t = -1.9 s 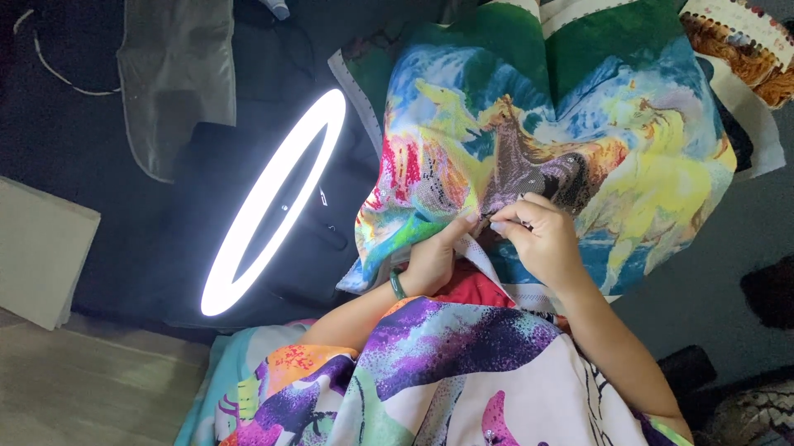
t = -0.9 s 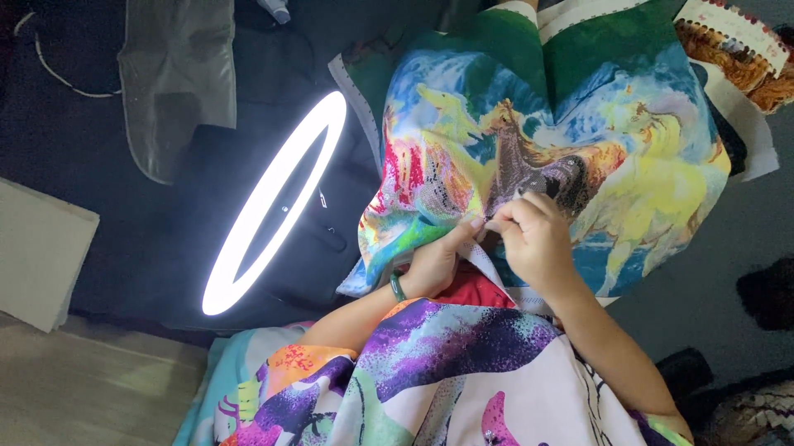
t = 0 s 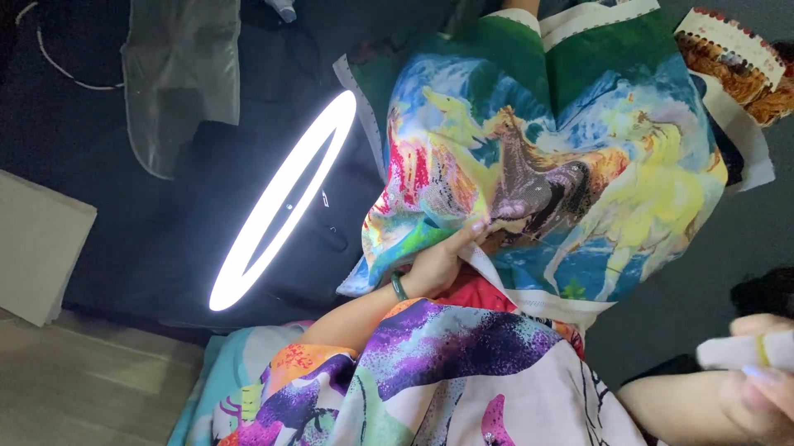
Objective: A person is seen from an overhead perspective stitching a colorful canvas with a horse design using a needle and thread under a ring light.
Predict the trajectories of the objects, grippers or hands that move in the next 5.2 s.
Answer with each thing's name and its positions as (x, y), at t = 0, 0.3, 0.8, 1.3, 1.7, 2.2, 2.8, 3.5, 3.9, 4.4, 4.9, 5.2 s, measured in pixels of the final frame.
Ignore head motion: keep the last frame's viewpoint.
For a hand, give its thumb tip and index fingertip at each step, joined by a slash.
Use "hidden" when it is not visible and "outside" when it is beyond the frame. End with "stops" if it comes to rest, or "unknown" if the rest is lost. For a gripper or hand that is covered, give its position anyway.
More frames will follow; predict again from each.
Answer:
needle with dark thread: hidden hidden (487, 221) (487, 222) (487, 222) (488, 222) (477, 226) (490, 236) (498, 242) (487, 231) stops
left hand: (477, 223)/(484, 209) (470, 221)/(477, 218) (482, 224)/(477, 220) (488, 221)/(483, 213) (491, 219)/(487, 203) (485, 221)/(477, 210) (498, 224)/(484, 215) (478, 229)/(488, 217) (483, 227)/(479, 215) (492, 225)/(485, 208) stops
right hand: (748, 372)/(740, 349) (612, 252)/(608, 249) (506, 229)/(499, 225) (510, 228)/(498, 223) (508, 225)/(496, 226) (496, 221)/(500, 226) (485, 221)/(479, 224) (744, 311)/(726, 307) (507, 245)/(503, 244) (500, 240)/(492, 231) stops

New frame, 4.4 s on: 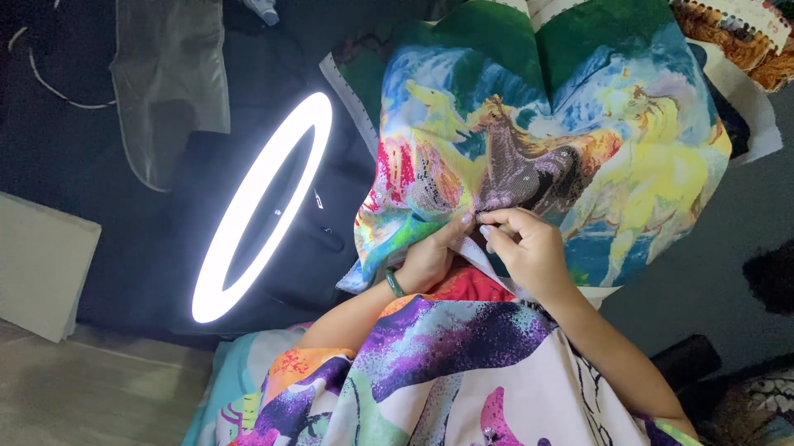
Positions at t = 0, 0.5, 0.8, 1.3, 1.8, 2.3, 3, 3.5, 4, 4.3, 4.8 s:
left hand: (483, 215)/(476, 199) (483, 216)/(477, 197) (482, 217)/(479, 197) (486, 219)/(482, 198) (483, 219)/(478, 199) (467, 211)/(460, 199) (470, 214)/(459, 200) (474, 210)/(467, 200) (472, 207)/(464, 201) stops
right hand: (492, 230)/(483, 222) (492, 233)/(483, 224) (493, 234)/(483, 227) (493, 233)/(482, 226) (491, 232)/(482, 224) (487, 221)/(485, 220) (486, 222)/(483, 223) (480, 227)/(478, 226) (477, 220)/(476, 223) stops

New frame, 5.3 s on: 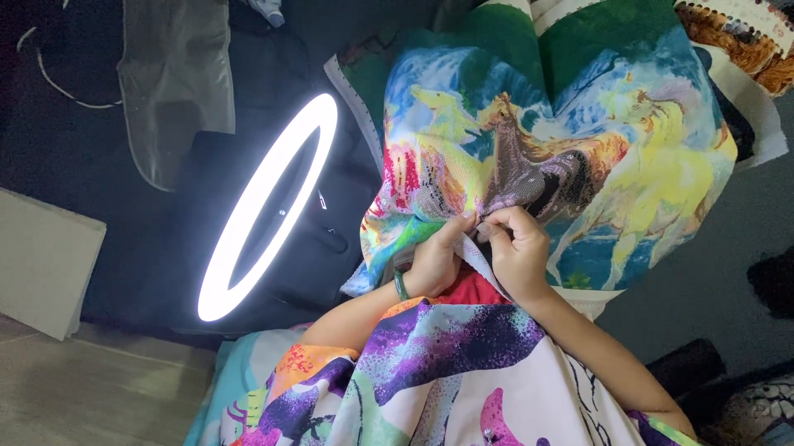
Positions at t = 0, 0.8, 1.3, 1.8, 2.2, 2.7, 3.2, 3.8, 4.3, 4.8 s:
needle with dark thread: (480, 222) (485, 215) (486, 210) (493, 223) (498, 232) (484, 219) stops
left hand: (480, 213)/(473, 203) (486, 210)/(479, 202) (502, 217)/(491, 208) (464, 211)/(477, 217) (468, 215)/(460, 203) (481, 215)/(477, 206) (484, 214)/(484, 221) (483, 210)/(484, 215) (474, 210)/(472, 203) (476, 211)/(470, 198)
right hand: (481, 219)/(484, 229) (487, 217)/(495, 203) (498, 201)/(495, 214) unknown

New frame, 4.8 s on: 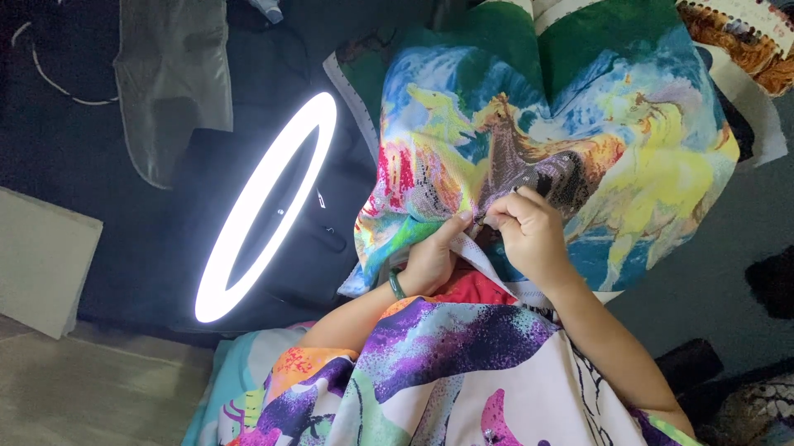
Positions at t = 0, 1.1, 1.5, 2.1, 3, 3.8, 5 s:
needle with dark thread: (481, 217) (496, 224) (502, 227) (483, 211) (482, 213) (479, 219) hidden
right hand: (486, 211)/(490, 218) (765, 232)/(776, 248) (521, 223)/(512, 227) (494, 214)/(495, 216) (487, 208)/(493, 215) (484, 214)/(499, 217) (574, 215)/(565, 214)

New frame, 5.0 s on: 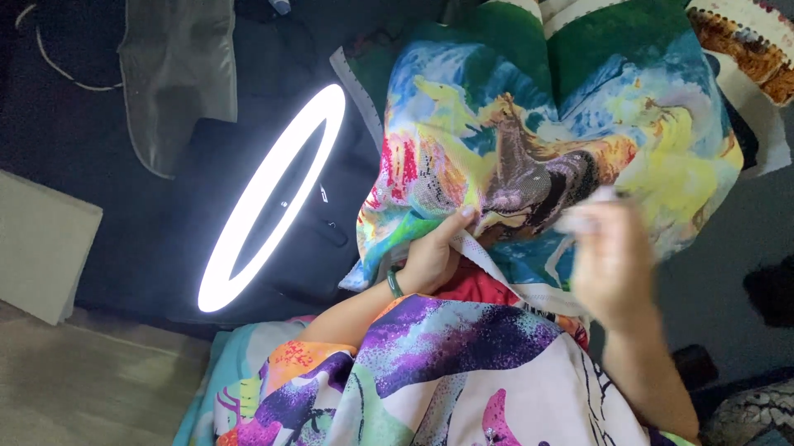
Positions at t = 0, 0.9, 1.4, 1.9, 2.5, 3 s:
right hand: (583, 218)/(574, 217) (514, 221)/(500, 216) (516, 221)/(499, 215) (507, 213)/(501, 215) (496, 211)/(496, 215) (500, 210)/(498, 217)

